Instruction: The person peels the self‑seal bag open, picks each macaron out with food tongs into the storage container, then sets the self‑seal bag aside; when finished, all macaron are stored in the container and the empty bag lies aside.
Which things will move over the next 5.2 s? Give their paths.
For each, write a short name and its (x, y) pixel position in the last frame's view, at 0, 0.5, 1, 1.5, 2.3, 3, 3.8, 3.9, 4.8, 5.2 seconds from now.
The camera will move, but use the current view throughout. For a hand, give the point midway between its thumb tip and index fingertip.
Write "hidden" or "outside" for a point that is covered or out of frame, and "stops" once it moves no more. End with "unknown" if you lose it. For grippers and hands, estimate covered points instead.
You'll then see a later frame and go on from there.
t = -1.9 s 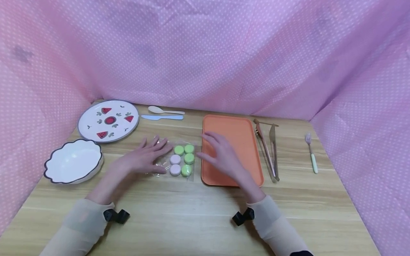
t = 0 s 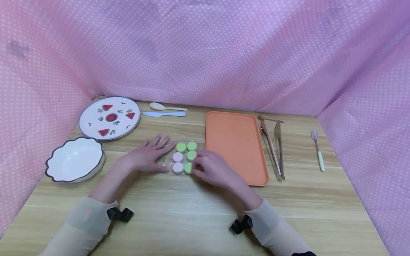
right hand: (191, 173) (195, 171) (191, 168) (195, 166) (194, 163) (192, 160) (195, 157) (193, 156) (195, 153) (195, 151)

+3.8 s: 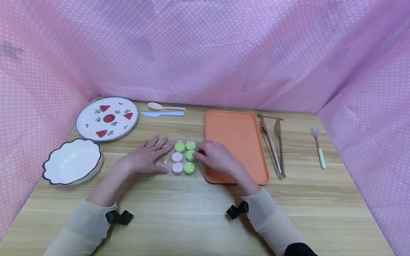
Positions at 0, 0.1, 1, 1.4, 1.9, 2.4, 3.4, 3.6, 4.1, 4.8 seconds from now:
right hand: (194, 157) (192, 156) (194, 153) (193, 151) (195, 149) (195, 147) (218, 141) (232, 135) (270, 133) (271, 139)

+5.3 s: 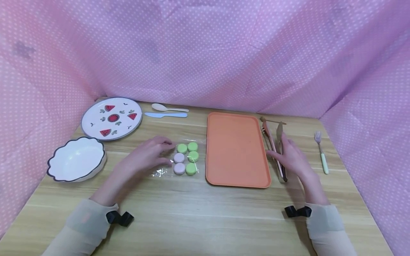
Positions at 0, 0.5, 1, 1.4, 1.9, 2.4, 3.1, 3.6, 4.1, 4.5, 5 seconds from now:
metal food tongs: (275, 150) (275, 150) (275, 150) (281, 145) (273, 132) (243, 140) (230, 152) (225, 155) (218, 154) stops
left hand: (171, 156) (172, 156) (170, 157) (169, 158) (168, 156) (163, 152) (160, 149) stops
right hand: (274, 144) (274, 145) (275, 147) (279, 141) (268, 130) (237, 139) (227, 154) (221, 160) (213, 159) stops

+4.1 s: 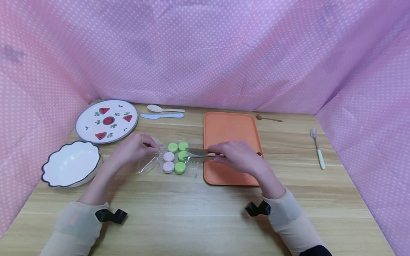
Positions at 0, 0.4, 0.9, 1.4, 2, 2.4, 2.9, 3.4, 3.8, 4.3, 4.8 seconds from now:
metal food tongs: (214, 154) (211, 154) (211, 154) (212, 154) (211, 153) (224, 147) (246, 135) (241, 137) stops
green macaron: (183, 156) (183, 155) (183, 155) (184, 155) (183, 156) (196, 146) (220, 129) (215, 132) stops
right hand: (210, 159) (207, 160) (209, 161) (209, 159) (208, 160) (219, 151) (242, 138) (238, 140) stops

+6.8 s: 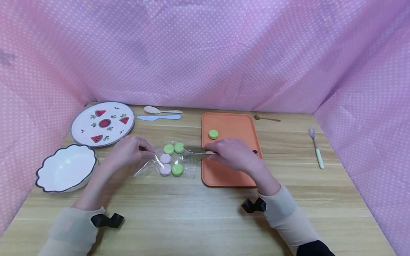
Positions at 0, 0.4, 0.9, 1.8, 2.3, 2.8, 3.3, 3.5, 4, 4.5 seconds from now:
metal food tongs: (210, 151) (208, 150) (205, 148) (205, 147) (206, 148) (206, 149) (207, 150) (207, 150) (226, 144) (254, 140)
green macaron: (179, 148) (179, 148) (179, 146) (179, 147) (179, 147) (180, 148) (181, 149) (181, 149) (199, 142) (228, 133)
right hand: (210, 157) (208, 154) (203, 153) (204, 153) (205, 155) (204, 155) (204, 156) (204, 156) (220, 149) (249, 143)

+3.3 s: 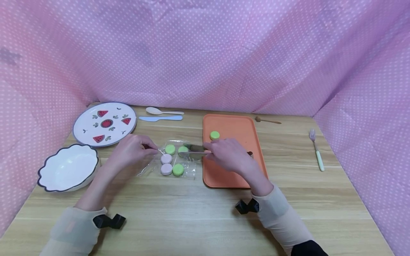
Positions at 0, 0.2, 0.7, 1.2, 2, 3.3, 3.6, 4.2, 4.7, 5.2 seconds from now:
metal food tongs: (209, 151) (209, 151) (228, 145) (256, 141) (255, 141) (255, 141) (255, 141) (255, 142) (255, 142) (262, 140)
green macaron: (183, 150) (183, 150) (201, 143) (230, 135) stops
right hand: (206, 157) (206, 157) (222, 150) (251, 145) (251, 145) (251, 146) (252, 146) (251, 145) (252, 146) (255, 140)

